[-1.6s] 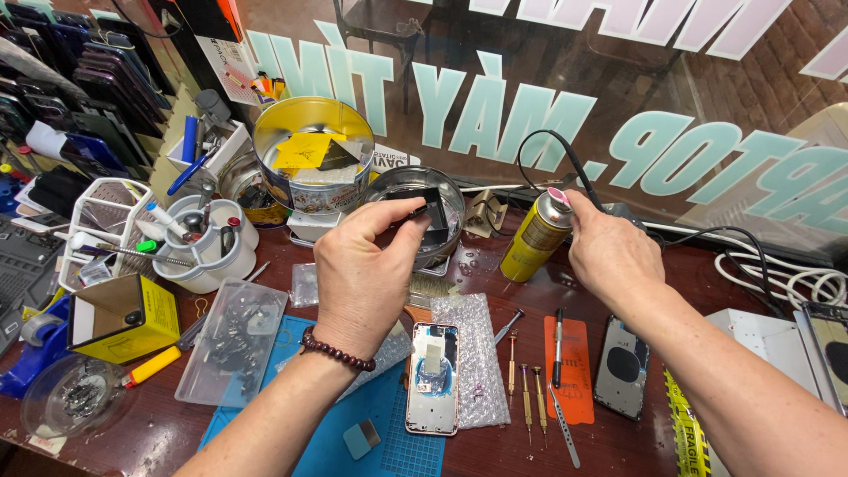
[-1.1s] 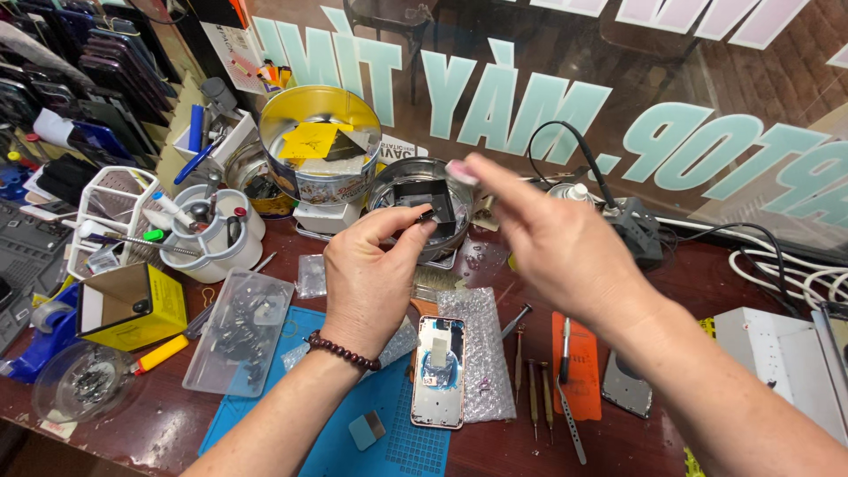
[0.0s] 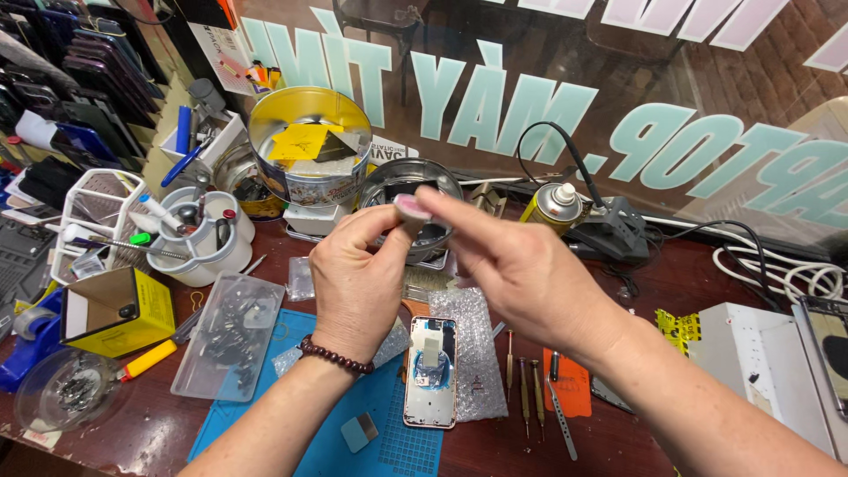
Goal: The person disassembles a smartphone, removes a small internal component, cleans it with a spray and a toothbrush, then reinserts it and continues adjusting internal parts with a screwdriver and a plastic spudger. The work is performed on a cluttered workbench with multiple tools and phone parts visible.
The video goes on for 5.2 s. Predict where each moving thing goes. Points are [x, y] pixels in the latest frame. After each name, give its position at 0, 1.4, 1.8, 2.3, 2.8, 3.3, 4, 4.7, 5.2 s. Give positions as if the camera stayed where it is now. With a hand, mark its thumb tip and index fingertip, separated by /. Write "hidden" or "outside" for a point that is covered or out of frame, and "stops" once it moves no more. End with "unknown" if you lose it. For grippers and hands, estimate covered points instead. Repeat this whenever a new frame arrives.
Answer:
pink and white toothbrush: [416, 209] [585, 172] [560, 195] [562, 195] [462, 170] [464, 155] [458, 181] [563, 196] [667, 333]
small black speaker module: hidden [410, 214] [438, 206] [452, 215] [443, 203] [429, 202] [428, 201] [450, 222] [488, 273]
left hand: [415, 224]/[413, 207] [411, 222]/[410, 208] [439, 217]/[437, 206] [452, 226]/[448, 214] [442, 214]/[441, 197] [434, 212]/[431, 194] [426, 211]/[424, 198] [439, 217]/[450, 219] [488, 284]/[492, 280]
right hand: [464, 232]/[434, 173] [590, 190]/[590, 168] [573, 216]/[567, 185] [576, 215]/[568, 185] [493, 228]/[468, 163] [490, 209]/[463, 147] [489, 216]/[465, 155] [569, 231]/[562, 176] [662, 356]/[668, 316]

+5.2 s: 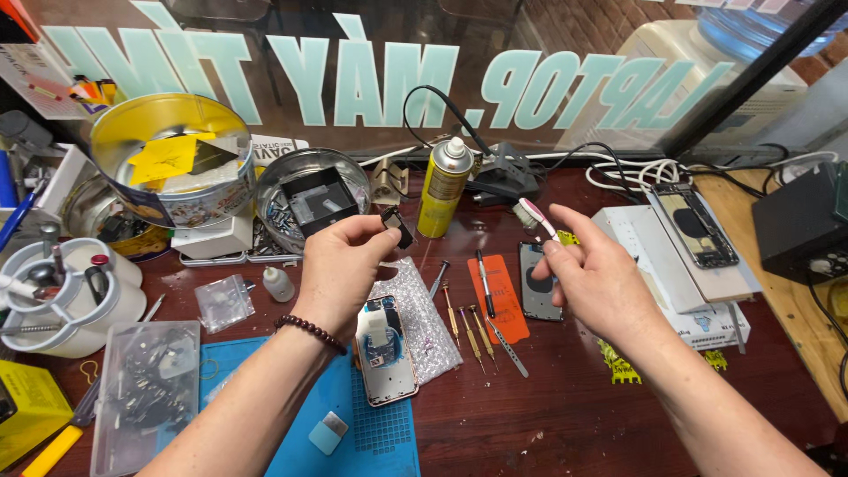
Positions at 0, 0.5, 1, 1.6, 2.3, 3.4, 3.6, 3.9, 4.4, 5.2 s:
pink and white toothbrush: [543, 223] [635, 325] [775, 332] [712, 229] [432, 244] [476, 240] stops
small black speaker module: [396, 228] [462, 282] [480, 282] [499, 280] [527, 278] stops
left hand: [397, 235]/[400, 231] [455, 280]/[448, 276] [471, 278]/[462, 272] [693, 245]/[678, 260] [429, 253]/[419, 248] [632, 269]/[612, 259] [664, 274]/[639, 245] [659, 270]/[640, 251] [661, 271]/[642, 252] [666, 263]/[645, 244]
right hand: [550, 250]/[547, 219] [603, 299]/[597, 299] [735, 301]/[717, 300] [696, 202]/[680, 211] [777, 232]/[761, 233] [696, 251]/[687, 248] [697, 266]/[690, 239] [691, 273]/[687, 244] [692, 274]/[686, 248] [688, 265]/[682, 242]

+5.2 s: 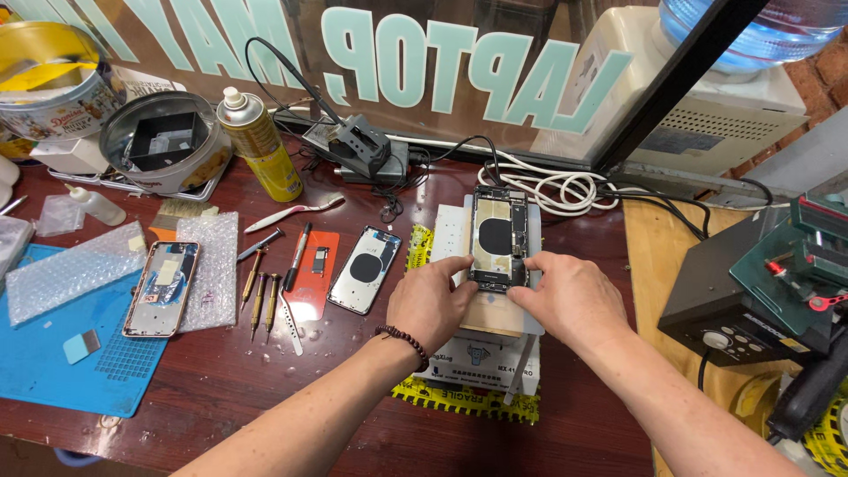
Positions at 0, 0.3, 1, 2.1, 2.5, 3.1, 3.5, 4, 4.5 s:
gray precision screwdriver: [258, 245] [258, 245] hidden [558, 221] [549, 232] [540, 238] [530, 242] hidden hidden
left hand: [475, 286]/[469, 260] [389, 240]/[385, 237] [270, 240]/[272, 232] [498, 300]/[483, 270] [490, 293]/[484, 273] stops
right hand: [514, 297]/[529, 270] [518, 301]/[534, 272] [532, 313]/[548, 280] [551, 229]/[553, 224] [547, 244]/[568, 197] [537, 250]/[558, 208] [529, 258]/[551, 242] [519, 248]/[528, 237] [525, 248]/[520, 237]

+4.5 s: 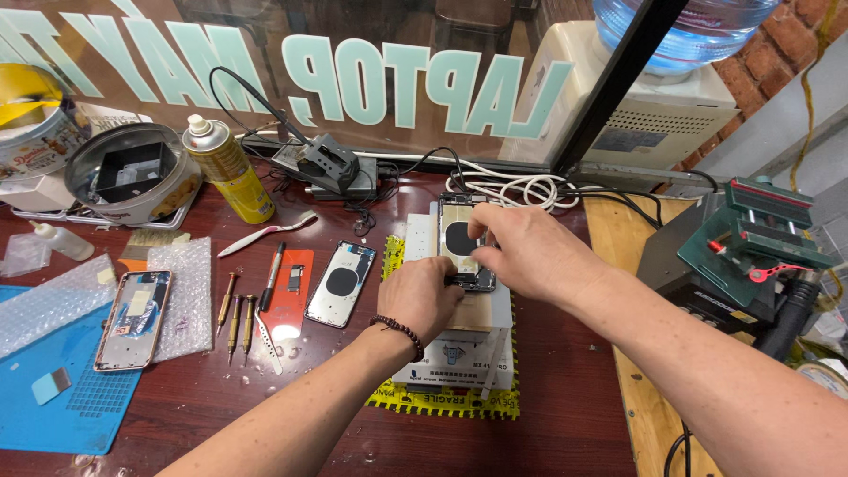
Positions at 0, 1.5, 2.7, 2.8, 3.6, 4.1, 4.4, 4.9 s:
gray precision screwdriver: hidden [500, 245] [520, 245] [523, 245] [532, 246] [524, 250] [538, 247] [544, 261]
left hand: [460, 293]/[454, 281] [459, 293]/[452, 275] [390, 286]/[391, 280] [399, 302]/[400, 296] [418, 317]/[418, 301] [434, 278]/[439, 262] [446, 294]/[452, 275] [449, 282]/[449, 273]
right hand: [485, 245]/[480, 236] [504, 254]/[485, 240] [520, 241]/[514, 224] [522, 240]/[517, 225] [529, 239]/[527, 226] [525, 232]/[527, 210] [539, 229]/[539, 210] [554, 229]/[551, 213]

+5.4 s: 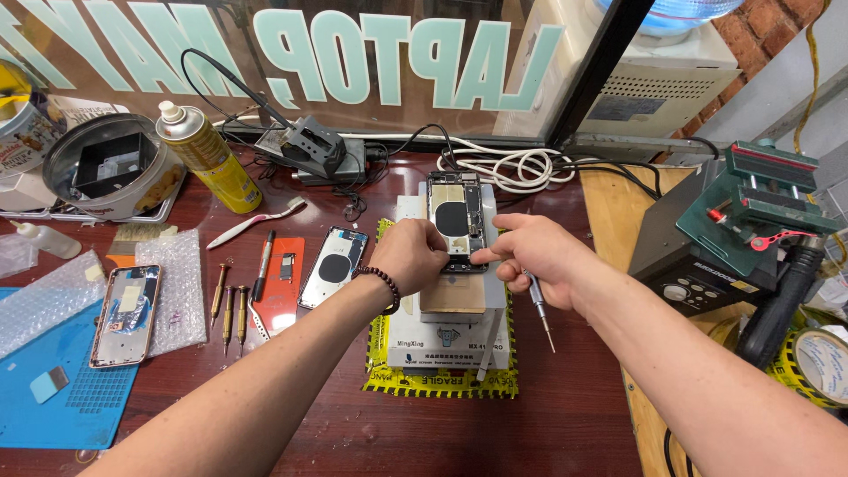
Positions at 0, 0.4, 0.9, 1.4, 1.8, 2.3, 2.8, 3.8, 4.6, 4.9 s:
gray precision screwdriver: [538, 299] [548, 299] [556, 306] [518, 292] hidden hidden [509, 291] [529, 188] [519, 252] [527, 255]
small silver and black vibration motor: [457, 260] [458, 260] [453, 257] [447, 219] [443, 217] [435, 210] [398, 307] [410, 301] stops
left hand: [442, 257]/[441, 255] [443, 264]/[439, 255] [439, 260]/[438, 251] [432, 230]/[428, 227] [431, 233]/[421, 193] [403, 227]/[410, 223] [388, 298]/[387, 302] [417, 250]/[417, 256] [450, 287]/[449, 292] [441, 288]/[445, 265]
right hand: [498, 252]/[496, 219] [487, 256]/[479, 217] [490, 250]/[471, 212] [466, 228]/[454, 215] [457, 225]/[449, 204] [449, 223]/[445, 199] [481, 219]/[473, 205] [579, 146]/[543, 157] [532, 224]/[516, 242] [493, 254]/[495, 251]

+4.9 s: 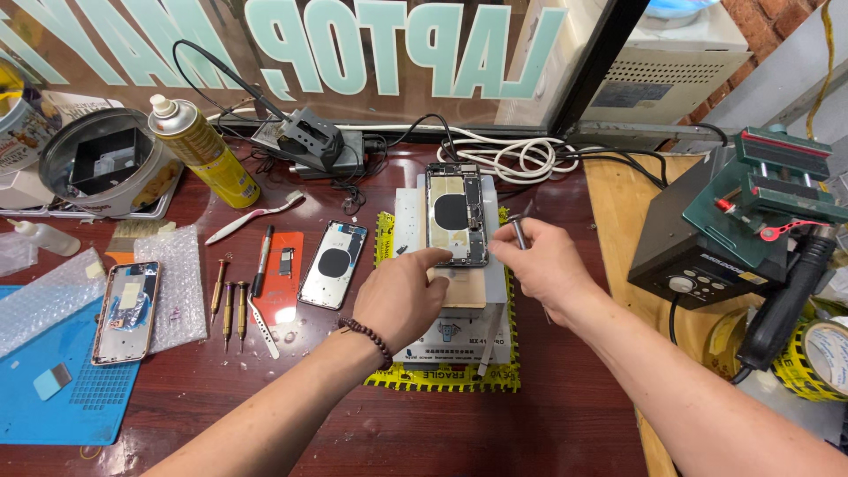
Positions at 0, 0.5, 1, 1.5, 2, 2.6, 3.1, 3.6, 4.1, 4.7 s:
gray precision screwdriver: [525, 249] [518, 241] [529, 229] [549, 306] [552, 300] stops
left hand: [440, 282]/[444, 258] [435, 284]/[444, 263] [444, 204]/[442, 203] [437, 230]/[441, 232] [456, 228]/[455, 223] [460, 224]/[451, 216] [457, 224]/[451, 217] [459, 225]/[451, 226] [452, 218]/[455, 214] [459, 217]/[456, 227]
right hand: [493, 246]/[495, 243] [482, 255]/[489, 251] [485, 257]/[488, 255] [536, 299]/[545, 302] [497, 242]/[495, 239] [475, 245]/[482, 236] [473, 247]/[481, 238] [471, 250]/[481, 236] [471, 233]/[477, 213] [474, 231]/[477, 214]

